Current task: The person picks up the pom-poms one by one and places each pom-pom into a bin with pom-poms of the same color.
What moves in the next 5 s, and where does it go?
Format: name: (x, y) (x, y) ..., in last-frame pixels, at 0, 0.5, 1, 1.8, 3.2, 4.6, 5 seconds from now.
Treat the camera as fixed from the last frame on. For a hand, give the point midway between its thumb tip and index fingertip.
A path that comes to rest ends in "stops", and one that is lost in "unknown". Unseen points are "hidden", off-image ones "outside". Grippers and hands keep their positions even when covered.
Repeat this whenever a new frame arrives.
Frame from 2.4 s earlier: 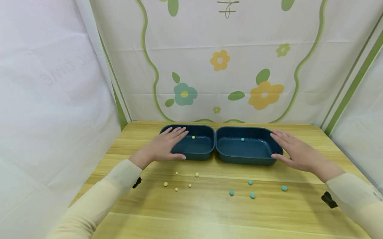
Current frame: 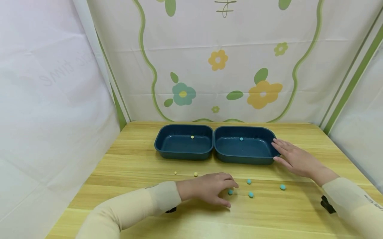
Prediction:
teal pom-pom: (230, 193) (230, 193) (231, 193) (230, 193) (234, 161) (233, 135) (233, 135)
left hand: (236, 199) (237, 199) (236, 197) (233, 196) (238, 163) (236, 135) (235, 135)

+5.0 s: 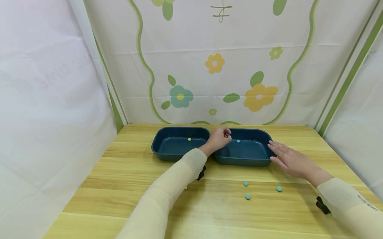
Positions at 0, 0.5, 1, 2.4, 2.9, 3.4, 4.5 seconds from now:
teal pom-pom: (230, 137) (231, 146) stops
left hand: (232, 137) (232, 138) (234, 137) (248, 169) (250, 181) (251, 185) (249, 187)

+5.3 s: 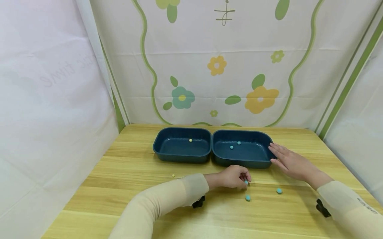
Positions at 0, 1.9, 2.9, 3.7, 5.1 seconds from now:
teal pom-pom: (246, 183) (239, 147) (228, 140) (218, 150) (218, 150)
left hand: (249, 187) (242, 150) (230, 140) (229, 140) (245, 153)

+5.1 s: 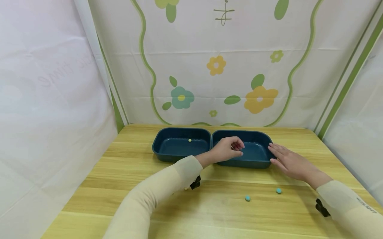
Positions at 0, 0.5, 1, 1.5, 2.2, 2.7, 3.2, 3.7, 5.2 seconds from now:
teal pom-pom: (247, 198) (247, 198) (247, 198) (247, 198) (248, 197) (248, 196) (250, 192) (253, 180) (233, 143)
left hand: (245, 153) (250, 168) (253, 184) (255, 196) (253, 202) (253, 201) (255, 196) (258, 182) (236, 144)

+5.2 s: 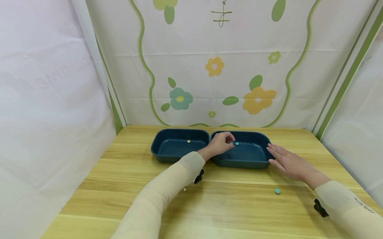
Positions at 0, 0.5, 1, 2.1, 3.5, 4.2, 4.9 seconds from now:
teal pom-pom: (232, 143) (230, 143) (225, 153) stops
left hand: (235, 145) (233, 144) (233, 145) (246, 149) (277, 190) (284, 194) (283, 194)

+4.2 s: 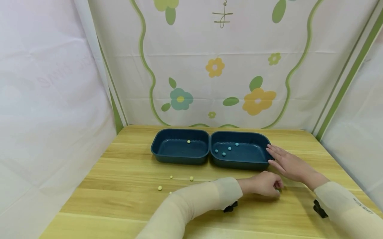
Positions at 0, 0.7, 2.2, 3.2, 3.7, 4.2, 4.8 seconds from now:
teal pom-pom: (278, 191) (277, 190) (266, 171) (241, 145) (238, 146) (242, 158) (242, 158)
left hand: (283, 195) (282, 195) (271, 173) (245, 147) (241, 147) (240, 147) (240, 144)

